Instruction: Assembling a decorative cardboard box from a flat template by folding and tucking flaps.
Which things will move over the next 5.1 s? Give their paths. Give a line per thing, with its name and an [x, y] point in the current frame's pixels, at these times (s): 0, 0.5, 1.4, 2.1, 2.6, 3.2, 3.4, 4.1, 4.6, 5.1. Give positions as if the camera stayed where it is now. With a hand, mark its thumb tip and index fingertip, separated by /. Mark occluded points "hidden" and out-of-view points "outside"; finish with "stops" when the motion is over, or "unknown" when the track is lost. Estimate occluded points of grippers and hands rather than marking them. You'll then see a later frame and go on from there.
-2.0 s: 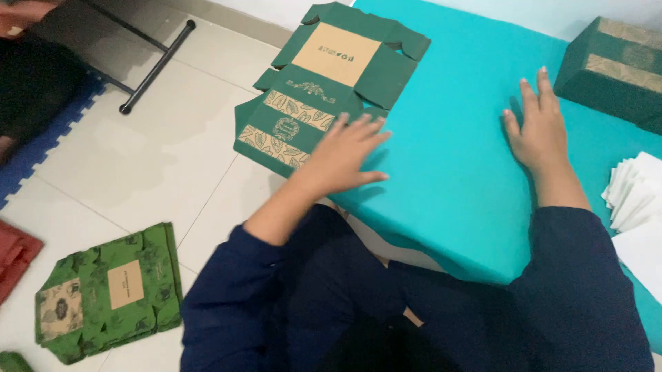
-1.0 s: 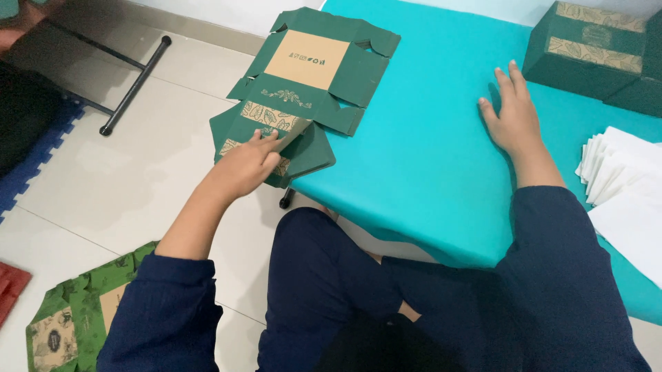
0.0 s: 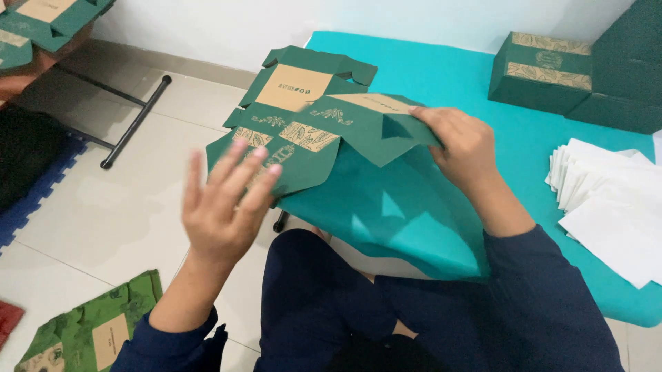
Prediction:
green and tan cardboard box template: [339, 126] [458, 106] [457, 169] [466, 168] [461, 174] [462, 176] [471, 165] [466, 165] [469, 171] [460, 173]
left hand: [271, 178]/[281, 166] [414, 245]/[420, 195] [395, 229]/[396, 222] [434, 275]/[433, 216] [425, 276]/[429, 225] [428, 262]/[445, 249] [454, 235]/[455, 190] [419, 184]/[385, 147] [402, 171]/[393, 139] [446, 235]/[446, 197]
right hand: [426, 127]/[412, 108] [510, 139]/[523, 131] [491, 259]/[480, 238] [424, 247]/[433, 209] [443, 256]/[458, 221] [507, 227]/[492, 209] [506, 165]/[495, 154] [487, 164]/[484, 149] [483, 165]/[483, 158] [472, 171]/[474, 159]

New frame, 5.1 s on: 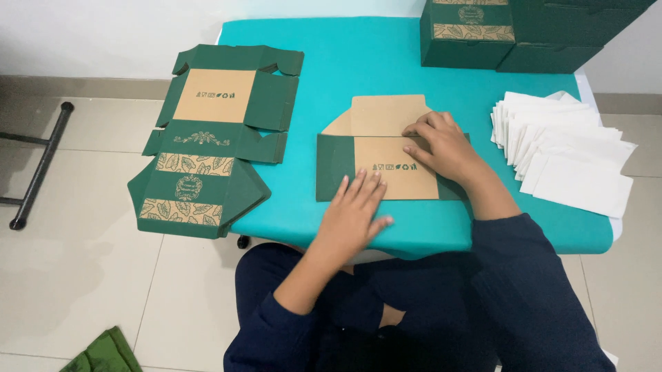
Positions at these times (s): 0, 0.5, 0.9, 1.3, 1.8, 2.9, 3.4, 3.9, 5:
green and tan cardboard box template: [393, 155] [394, 155] [390, 158] [396, 161] [402, 163] [394, 164] [394, 163] [389, 164] [422, 103]
left hand: [393, 221]/[386, 182] [387, 256]/[380, 199] [378, 242]/[354, 183] [345, 192]/[312, 158] [341, 201]/[325, 172] [391, 265]/[377, 217] [379, 245]/[377, 217] [410, 255]/[372, 220] [376, 287]/[359, 231]
right hand: [407, 148]/[407, 135] [387, 220]/[409, 186] [414, 219]/[417, 194] [419, 209]/[449, 171] [424, 207]/[453, 174] [395, 231]/[388, 215] [385, 231]/[382, 214] [435, 225]/[423, 222] [496, 134]/[506, 123]

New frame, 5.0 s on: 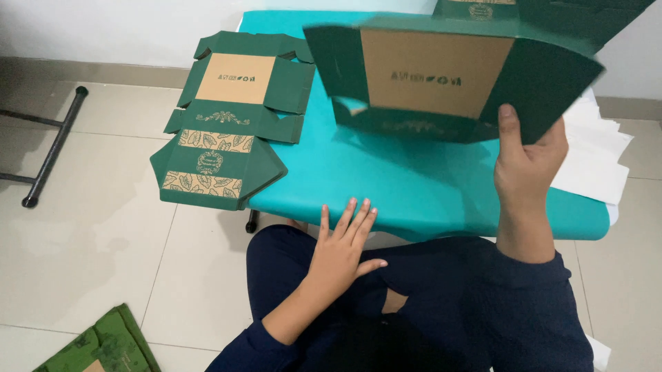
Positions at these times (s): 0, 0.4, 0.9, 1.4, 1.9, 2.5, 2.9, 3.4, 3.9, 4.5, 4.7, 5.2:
green and tan cardboard box template: [440, 83] [396, 145] [388, 157] [391, 161] [393, 159] [393, 161] [394, 160] [394, 155] stops
left hand: [387, 264]/[373, 209] [298, 211]/[296, 183] [296, 187]/[295, 173] [301, 178]/[300, 168] [319, 206]/[311, 186] [312, 206]/[313, 188] [306, 204]/[312, 188] [300, 208]/[316, 186] [314, 201]/[321, 188] [313, 204]/[322, 189] stops
right hand: [508, 111]/[517, 101] [357, 183]/[342, 169] [333, 242]/[349, 197] [362, 217]/[356, 201] [329, 206]/[320, 188] [348, 236]/[334, 192] [362, 233]/[355, 195] [368, 179]/[372, 147] [336, 211]/[327, 187] [392, 210]/[383, 192] [389, 210]/[382, 192] [409, 219]/[406, 202]

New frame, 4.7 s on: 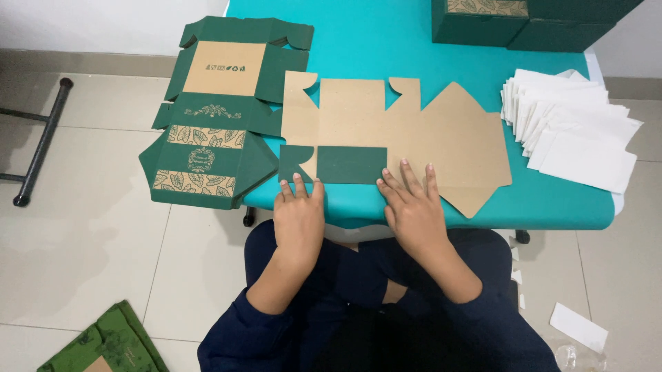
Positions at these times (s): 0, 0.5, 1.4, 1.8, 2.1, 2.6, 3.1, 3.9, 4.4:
left hand: [307, 197]/[315, 181] [307, 199]/[315, 182] [308, 202]/[316, 179] [308, 203]/[316, 180] [308, 204]/[316, 180] [363, 233]/[351, 198] [429, 232]/[426, 186] [434, 244]/[428, 194] [438, 243]/[431, 195]
right hand: [386, 200]/[378, 181] [405, 209]/[403, 192] [405, 193]/[396, 176] [419, 195]/[405, 181] [439, 201]/[425, 184] [417, 208]/[426, 182] [466, 215]/[460, 198] [442, 210]/[443, 183] [515, 187]/[502, 172]

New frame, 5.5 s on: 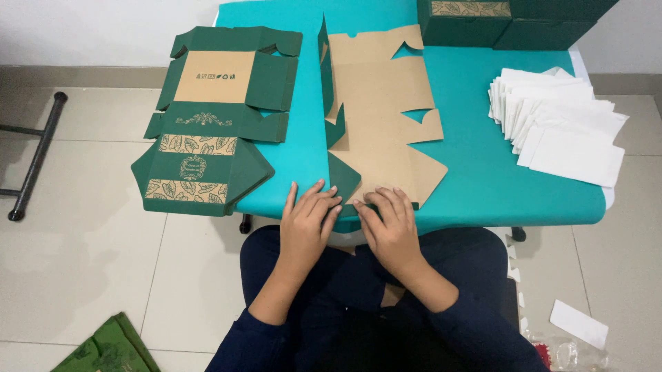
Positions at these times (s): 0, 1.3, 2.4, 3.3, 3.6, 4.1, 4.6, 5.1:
green and tan cardboard box template: [381, 124] [386, 174] [395, 169] [396, 171] [394, 171] [395, 168] stops
left hand: [341, 207]/[342, 199] [298, 246]/[300, 235] [299, 212]/[290, 191] [330, 230]/[320, 192] [343, 232]/[318, 193] [352, 238]/[335, 189] [361, 255]/[357, 193] [359, 250]/[357, 191]
right hand: [361, 211]/[354, 200] [410, 236]/[392, 224] [328, 187]/[328, 172] [321, 226]/[325, 199] [364, 247]/[354, 207] [371, 215]/[368, 199] [366, 195]/[363, 189] [372, 221]/[374, 201]

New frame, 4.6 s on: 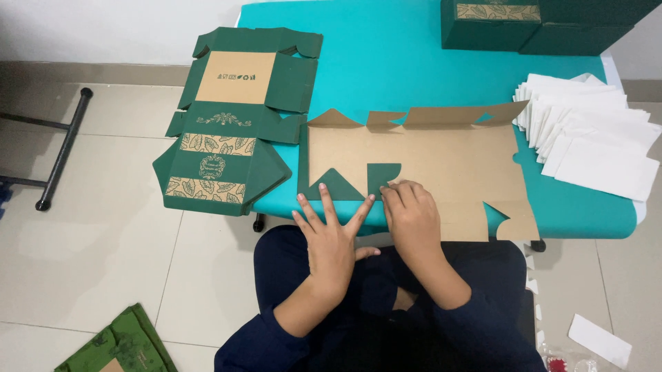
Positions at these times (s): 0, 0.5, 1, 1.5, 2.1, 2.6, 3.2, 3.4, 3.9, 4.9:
green and tan cardboard box template: [414, 165] [414, 164] [414, 164] [412, 160] [412, 156] [413, 160] [410, 156] [409, 156] [411, 155] [419, 152]
left hand: [376, 255]/[374, 193] [374, 251]/[375, 191] [373, 248]/[375, 191] [373, 247]/[375, 192] [372, 245]/[375, 191] [382, 236]/[369, 188] [408, 259]/[379, 204] [463, 273]/[473, 217] [495, 270]/[481, 204] [467, 229]/[465, 177]
right hand: [383, 196]/[381, 189] [390, 222]/[392, 201] [432, 239]/[421, 205] [440, 185]/[451, 157] [469, 208]/[464, 196] [578, 213]/[622, 196] [513, 242]/[510, 215] [511, 215]/[517, 215] [512, 207]/[525, 188] [527, 211]/[526, 209]

